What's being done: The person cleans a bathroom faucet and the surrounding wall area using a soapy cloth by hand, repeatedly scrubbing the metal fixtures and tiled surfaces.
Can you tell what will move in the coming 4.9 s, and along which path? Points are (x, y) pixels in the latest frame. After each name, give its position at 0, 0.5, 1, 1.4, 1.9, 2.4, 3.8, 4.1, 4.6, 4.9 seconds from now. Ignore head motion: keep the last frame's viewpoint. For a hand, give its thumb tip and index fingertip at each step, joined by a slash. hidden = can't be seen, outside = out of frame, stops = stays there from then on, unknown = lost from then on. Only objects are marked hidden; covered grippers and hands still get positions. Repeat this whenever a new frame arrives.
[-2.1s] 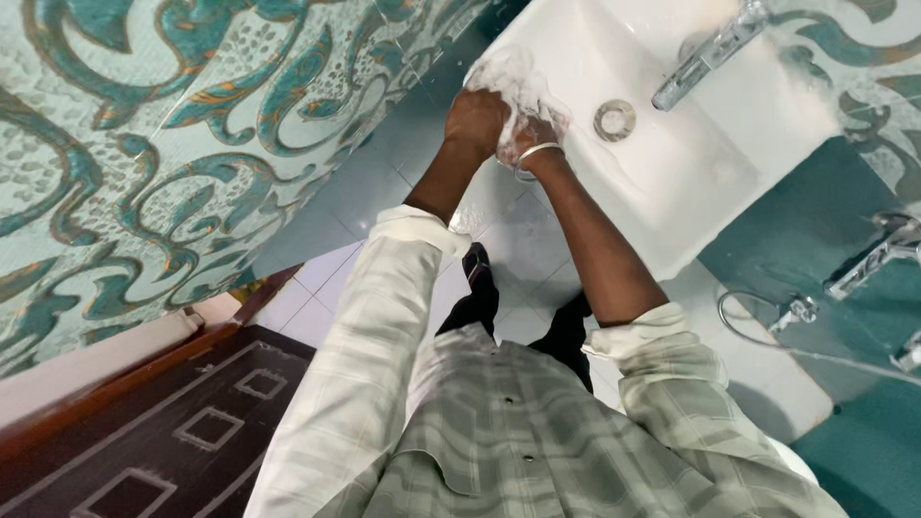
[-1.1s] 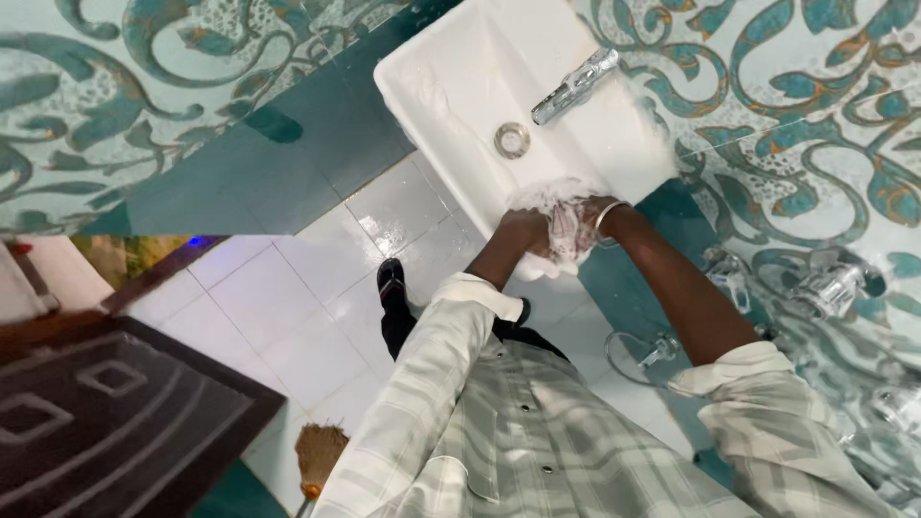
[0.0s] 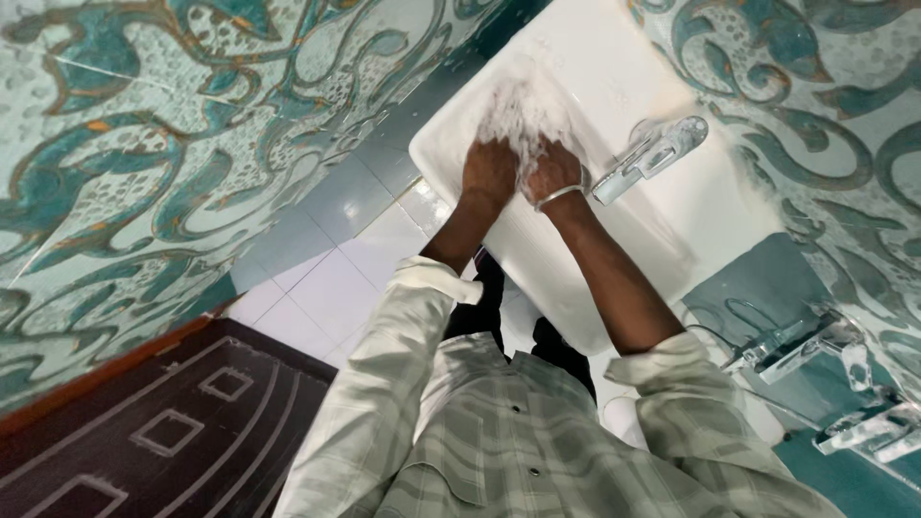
soapy red-checked white cloth: (521, 115) (611, 221) (517, 160) (580, 256) (562, 223) (465, 102) (557, 208) (517, 148) (472, 92) (495, 199)
left hand: (509, 166)/(509, 161) (583, 264)/(583, 255) (508, 218)/(506, 203) (591, 318)/(576, 291) (571, 301)/(561, 273) (450, 175)/(453, 162) (553, 276)/(546, 252) (511, 199)/(514, 197) (470, 153)/(466, 153) (504, 263)/(495, 248)
right hand: (528, 171)/(536, 158) (597, 269)/(608, 244) (521, 203)/(523, 186) (583, 291)/(591, 282) (582, 258)/(585, 250) (475, 182)/(475, 160) (569, 241)/(576, 233) (533, 206)/(536, 189) (493, 159)/(491, 135) (520, 242)/(521, 234)

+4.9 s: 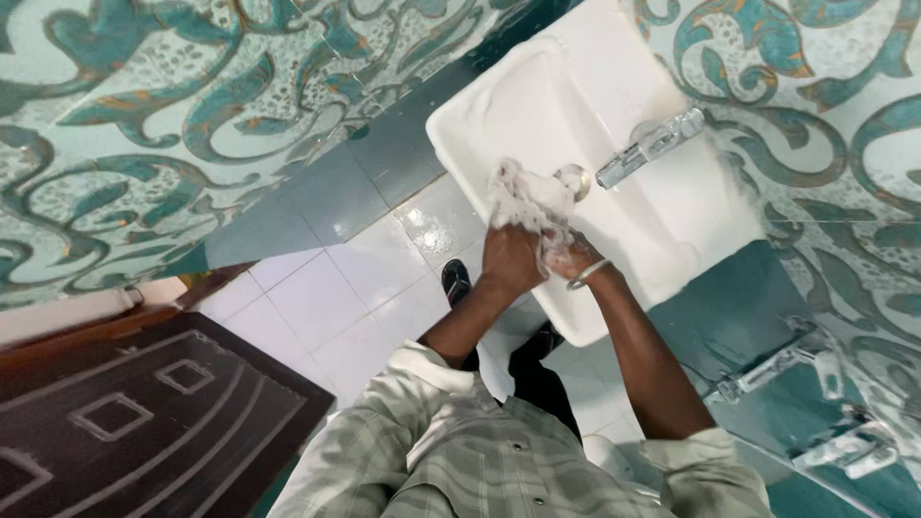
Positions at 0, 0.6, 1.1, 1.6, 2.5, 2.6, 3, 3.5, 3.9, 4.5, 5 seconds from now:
soapy red-checked white cloth: (530, 201) (557, 271) (532, 277) (447, 130) (570, 227) (570, 222) (568, 245) (588, 228) (601, 203) (599, 215) (632, 226)
left hand: (539, 262)/(530, 247) (551, 325)/(542, 312) (538, 334)/(531, 285) (446, 188)/(434, 166) (536, 267)/(537, 263) (537, 260)/(537, 256) (557, 246)/(555, 229) (574, 255)/(577, 224) (616, 135)/(648, 128) (715, 170)/(717, 163) (609, 182)/(613, 156)
right hand: (548, 249)/(549, 242) (551, 309)/(556, 306) (536, 315)/(529, 296) (440, 179)/(444, 160) (566, 280)/(569, 270) (568, 271)/(570, 262) (556, 284)/(560, 252) (564, 251)/(568, 245) (581, 214)/(584, 203) (598, 203)/(608, 186) (634, 226)/(655, 207)

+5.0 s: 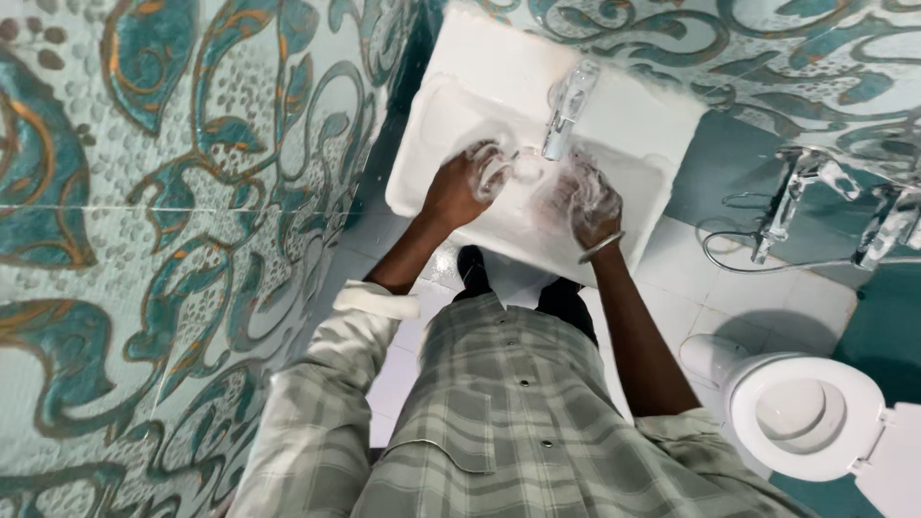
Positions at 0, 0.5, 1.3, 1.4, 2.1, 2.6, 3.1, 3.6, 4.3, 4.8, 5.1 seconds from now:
soapy red-checked white cloth: (567, 194) (526, 180) (496, 158) (519, 168) (432, 40) (433, 49) (527, 15) (479, 22) (411, 150) (405, 215) (438, 236)
left hand: (508, 179)/(502, 156) (493, 228)/(490, 222) (472, 201)/(468, 199) (501, 195)/(500, 199) (429, 89)/(430, 94) (428, 94)/(424, 80) (508, 65)/(509, 50) (485, 58)/(469, 38) (416, 190)/(402, 166) (431, 249)/(401, 226) (438, 259)/(428, 247)
right hand: (568, 194)/(577, 168) (534, 224)/(534, 201) (496, 196)/(491, 180) (532, 205)/(529, 195) (438, 82)/(441, 50) (429, 82)/(428, 64) (519, 66)/(520, 50) (478, 56)/(482, 47) (420, 194)/(398, 177) (447, 249)/(427, 233) (464, 270)/(453, 250)

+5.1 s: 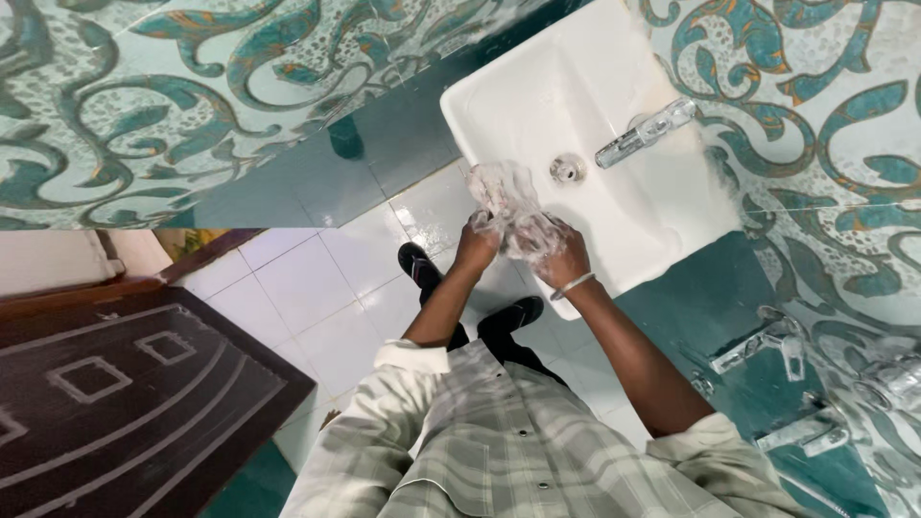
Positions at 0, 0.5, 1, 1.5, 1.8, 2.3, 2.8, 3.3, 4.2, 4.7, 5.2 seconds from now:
soapy red-checked white cloth: (511, 209) (476, 141) (498, 199) (521, 244) (516, 205) (655, 270) (669, 279) (705, 267) (647, 272) (554, 269) (545, 264)
left hand: (495, 228)/(490, 210) (483, 156)/(475, 144) (499, 214)/(485, 203) (523, 248)/(513, 234) (519, 218)/(503, 200) (634, 299)/(634, 281) (637, 310)/(646, 296) (649, 304)/(649, 293) (583, 319)/(585, 309) (519, 284)/(516, 267) (533, 277)/(538, 258)
right hand: (515, 254)/(516, 230) (474, 189)/(486, 172) (499, 240)/(506, 222) (515, 294)/(524, 268) (515, 266)/(525, 252) (647, 299)/(654, 291) (635, 287)/(657, 272) (665, 271)/(692, 267) (609, 299)/(635, 280) (551, 299)/(564, 274) (532, 290)/(535, 277)

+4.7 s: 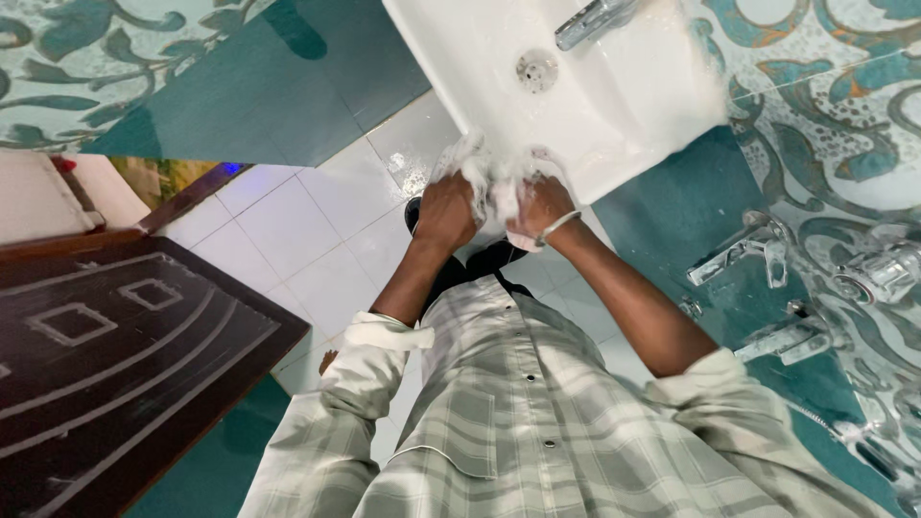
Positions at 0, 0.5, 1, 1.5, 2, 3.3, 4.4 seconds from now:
soapy red-checked white cloth: (511, 190) (502, 188) (469, 126) (435, 57) (458, 109) (454, 112) (467, 155)
left hand: (473, 210)/(469, 192) (491, 203)/(495, 183) (457, 139)/(457, 125) (422, 80)/(426, 70) (426, 103)/(435, 99) (433, 89)/(439, 89) (460, 161)/(452, 152)
right hand: (510, 223)/(523, 196) (489, 216)/(491, 202) (460, 155)/(467, 133) (435, 88)/(439, 72) (445, 118)/(451, 99) (446, 136)/(446, 111) (454, 173)/(459, 157)

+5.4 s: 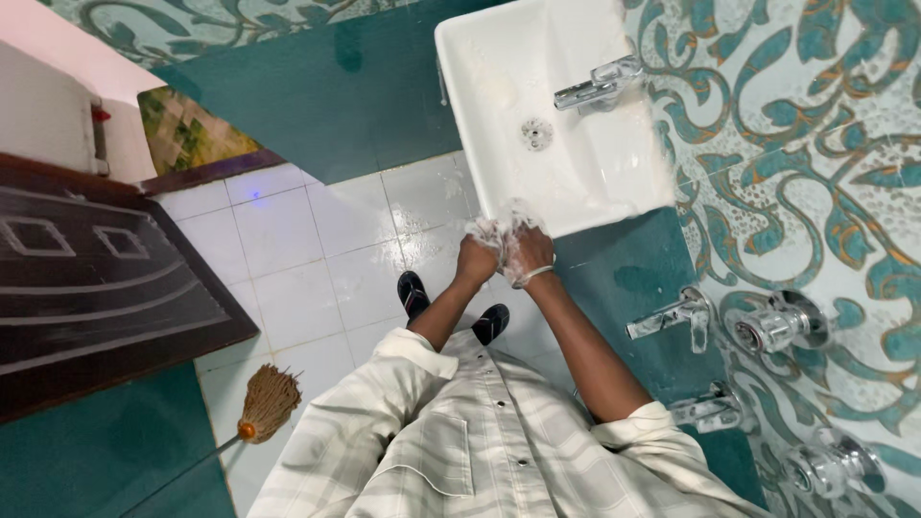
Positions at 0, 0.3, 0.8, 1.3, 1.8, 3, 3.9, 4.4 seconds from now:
soapy red-checked white cloth: (507, 227) (559, 263) (695, 264) (692, 242) (665, 240) (667, 214) (616, 176) (629, 166)
left hand: (499, 238)/(500, 232) (546, 264)/(538, 262) (641, 246)/(652, 205) (626, 264)/(623, 253) (621, 266)/(624, 251) (609, 248)/(609, 237) (617, 147)/(612, 139) (636, 158)/(646, 143)
right hand: (507, 248)/(513, 234) (561, 261)/(557, 251) (728, 291)/(733, 270) (666, 261)/(671, 255) (656, 241)/(659, 242) (645, 221)/(648, 225) (619, 167)/(621, 165) (617, 166)/(636, 159)

